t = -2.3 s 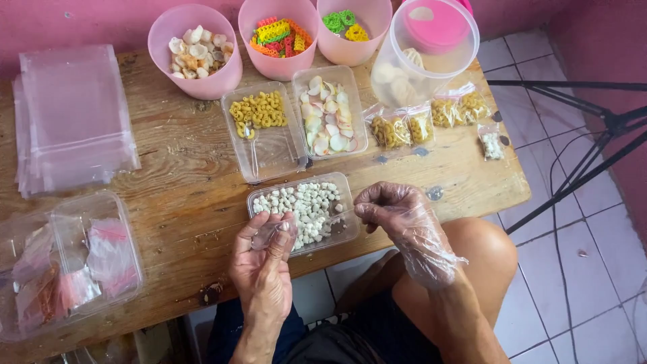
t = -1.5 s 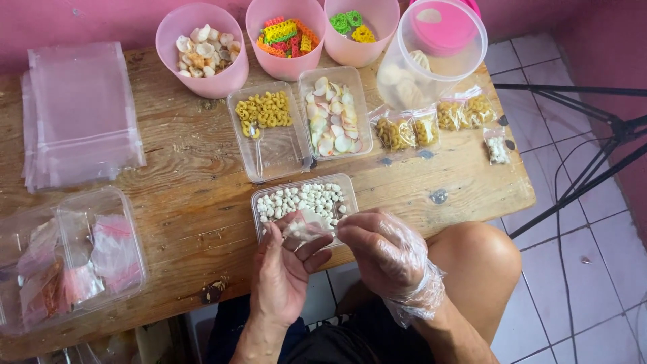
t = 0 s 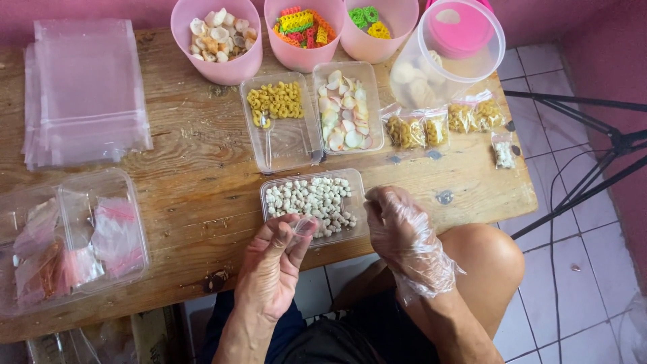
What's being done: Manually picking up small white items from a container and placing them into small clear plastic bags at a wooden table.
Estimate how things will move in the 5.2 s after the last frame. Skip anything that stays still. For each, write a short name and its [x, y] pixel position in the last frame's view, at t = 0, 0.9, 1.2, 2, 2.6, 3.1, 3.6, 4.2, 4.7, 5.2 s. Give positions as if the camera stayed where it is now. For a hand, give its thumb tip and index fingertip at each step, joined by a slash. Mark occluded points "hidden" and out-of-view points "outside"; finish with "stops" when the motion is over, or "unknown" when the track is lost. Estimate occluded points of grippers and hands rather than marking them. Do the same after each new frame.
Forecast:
small clear zip bag with white pieces: [296, 232] [292, 220] [296, 223] [293, 227] [287, 222] [300, 224] [317, 225] [309, 218] [294, 222] [289, 221]
clear plastic spoon: [354, 205] [352, 209] [359, 206] [357, 202] [345, 210] [358, 203] [347, 212] [368, 196] [351, 205] [351, 217]
left hand: [284, 229]/[293, 220] [282, 220]/[278, 213] [290, 219]/[284, 213] [279, 219]/[288, 214] [272, 219]/[275, 217] [286, 216]/[285, 214] [297, 210]/[325, 212] [288, 221]/[300, 206] [309, 234]/[293, 203] [311, 238]/[289, 203]
right hand: [373, 204]/[372, 203] [368, 197]/[376, 200] [383, 192]/[392, 191] [374, 191]/[376, 195] [357, 203]/[364, 204] [380, 193]/[390, 196] [367, 202]/[377, 208] [388, 189]/[396, 191] [370, 205]/[372, 203] [367, 208]/[376, 207]

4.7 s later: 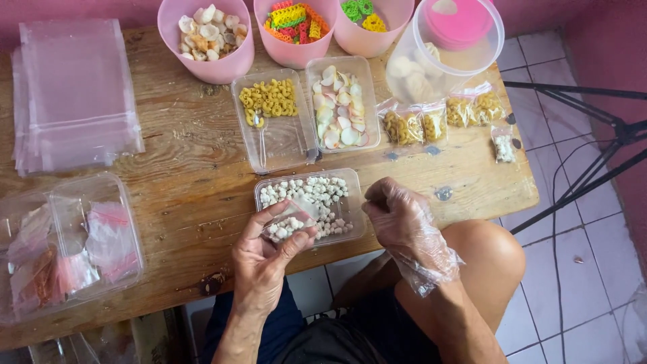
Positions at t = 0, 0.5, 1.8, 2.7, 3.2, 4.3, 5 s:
small clear zip bag with white pieces: [289, 224] [284, 224] [320, 215] [317, 214] [318, 213] [297, 215] [298, 215]
clear plastic spoon: [349, 205] [348, 217] [350, 197] [352, 199] [353, 198] [341, 186] [349, 201]
left hand: [304, 237]/[289, 205] [307, 240]/[284, 205] [303, 211]/[313, 197] [298, 212]/[305, 200] [305, 218]/[311, 194] [307, 228]/[298, 203] [320, 229]/[297, 192]
right hand: [367, 205]/[370, 202] [364, 207]/[373, 207] [365, 192]/[380, 196] [375, 197]/[389, 204] [374, 196]/[388, 203] [354, 191]/[352, 190] [361, 198]/[359, 183]

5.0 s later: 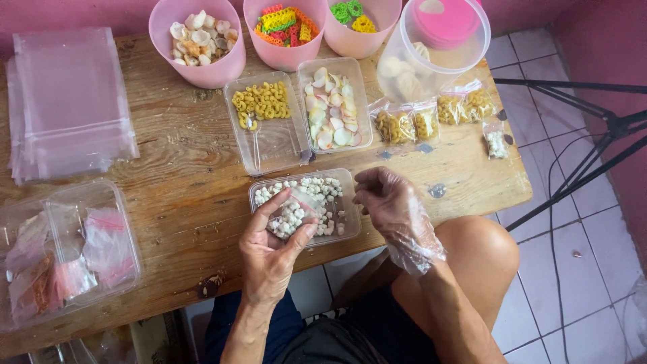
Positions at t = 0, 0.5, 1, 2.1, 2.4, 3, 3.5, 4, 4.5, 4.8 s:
small clear zip bag with white pieces: [291, 215] [303, 219] [310, 221] [308, 214] [307, 215] [305, 216] [308, 213] [306, 220] [323, 225] [323, 232]
clear plastic spoon: [343, 200] [358, 198] [350, 198] [338, 207] [341, 207] [341, 208] [361, 192] hidden hidden hidden
left hand: [313, 229]/[290, 193] [325, 233]/[304, 198] [330, 233]/[313, 201] [311, 223]/[306, 198] [314, 224]/[303, 196] [315, 223]/[304, 198] [307, 225]/[302, 202] [297, 220]/[294, 212] [320, 228]/[319, 219] [314, 227]/[314, 220]
right hand: [355, 197]/[353, 183] [389, 170]/[395, 157] [372, 177]/[377, 166] [353, 201]/[360, 204] [356, 197]/[364, 202] [358, 198]/[363, 201] [384, 189]/[402, 192] [340, 212]/[352, 199] [332, 213]/[343, 224] [334, 217]/[335, 228]

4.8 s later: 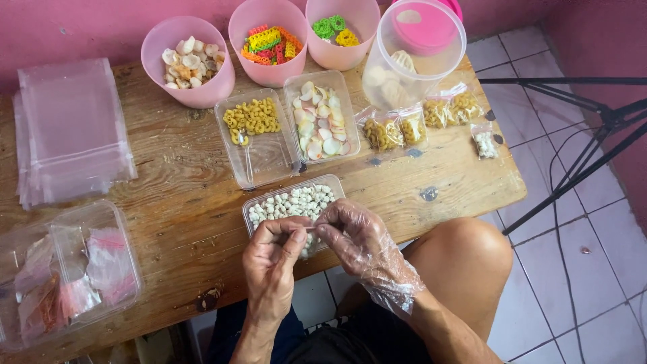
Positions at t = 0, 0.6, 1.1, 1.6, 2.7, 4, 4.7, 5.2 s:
small clear zip bag with white pieces: [308, 240] [310, 245] [307, 251] [307, 253] [321, 248] [479, 141] [473, 145] [473, 145]
left hand: [301, 235]/[301, 229] [310, 239]/[290, 223] [310, 242]/[289, 210] [301, 244]/[289, 226] [305, 241]/[286, 222] [181, 282]/[160, 275] [106, 278]/[83, 258] [89, 279]/[87, 259]
right hand: [318, 225]/[320, 235] [320, 231]/[325, 240] [320, 232]/[320, 240] [321, 232]/[328, 243] [339, 225]/[326, 240] [480, 131]/[487, 122] [360, 192]/[369, 159] [347, 200]/[352, 177]

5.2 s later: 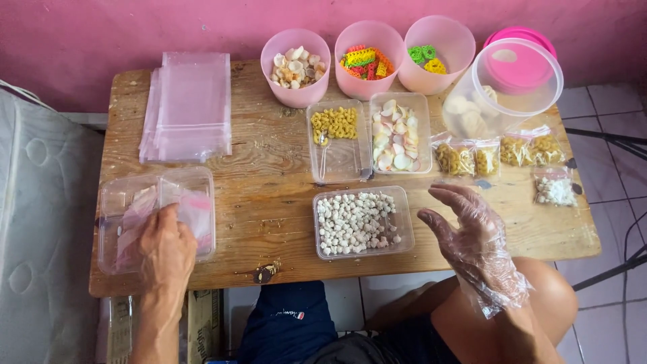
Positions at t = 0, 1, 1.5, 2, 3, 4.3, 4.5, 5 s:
small empty clear zip bag: [172, 200] [358, 260] [384, 242] [396, 231] [420, 232] [440, 222] [431, 224] [406, 244]
left hand: [179, 228]/[180, 212] [347, 271]/[333, 240] [382, 256]/[367, 236] [397, 246]/[388, 234] [420, 260]/[371, 233] [452, 247]/[454, 247] [444, 256]/[434, 243] [394, 243]/[396, 250]
right hand: [420, 209]/[429, 188] [386, 262]/[381, 241] [429, 238]/[421, 246] [430, 247]/[429, 236] [427, 245]/[436, 235] [457, 234]/[450, 232] [452, 237]/[450, 230] [427, 233]/[426, 239]

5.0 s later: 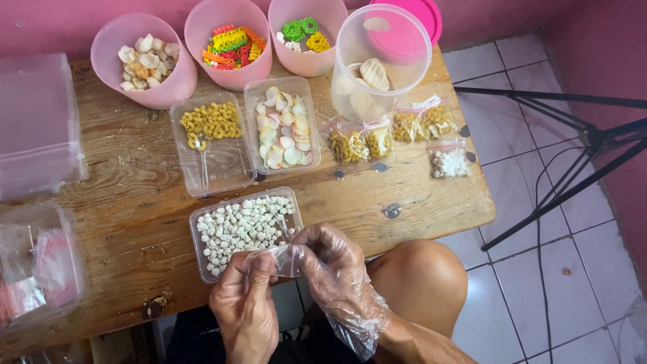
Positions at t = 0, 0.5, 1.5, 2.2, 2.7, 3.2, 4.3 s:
clear plastic spoon: hidden hidden hidden hidden [272, 216] [282, 203] [276, 211]
small empty clear zip bag: [275, 261] [232, 260] [220, 263] [225, 265] [202, 254] [199, 261] [201, 261]
left hand: [266, 261]/[271, 266] [250, 248]/[247, 232] [227, 258]/[243, 246] [245, 269]/[245, 240] [200, 254]/[204, 237] [195, 265]/[200, 255] [197, 265]/[200, 255]
right hand: [292, 247]/[294, 253] [263, 260]/[266, 262] [247, 302]/[229, 282] [232, 273]/[224, 264] [270, 215]/[274, 210] [287, 206]/[277, 183] [287, 203]/[285, 200]

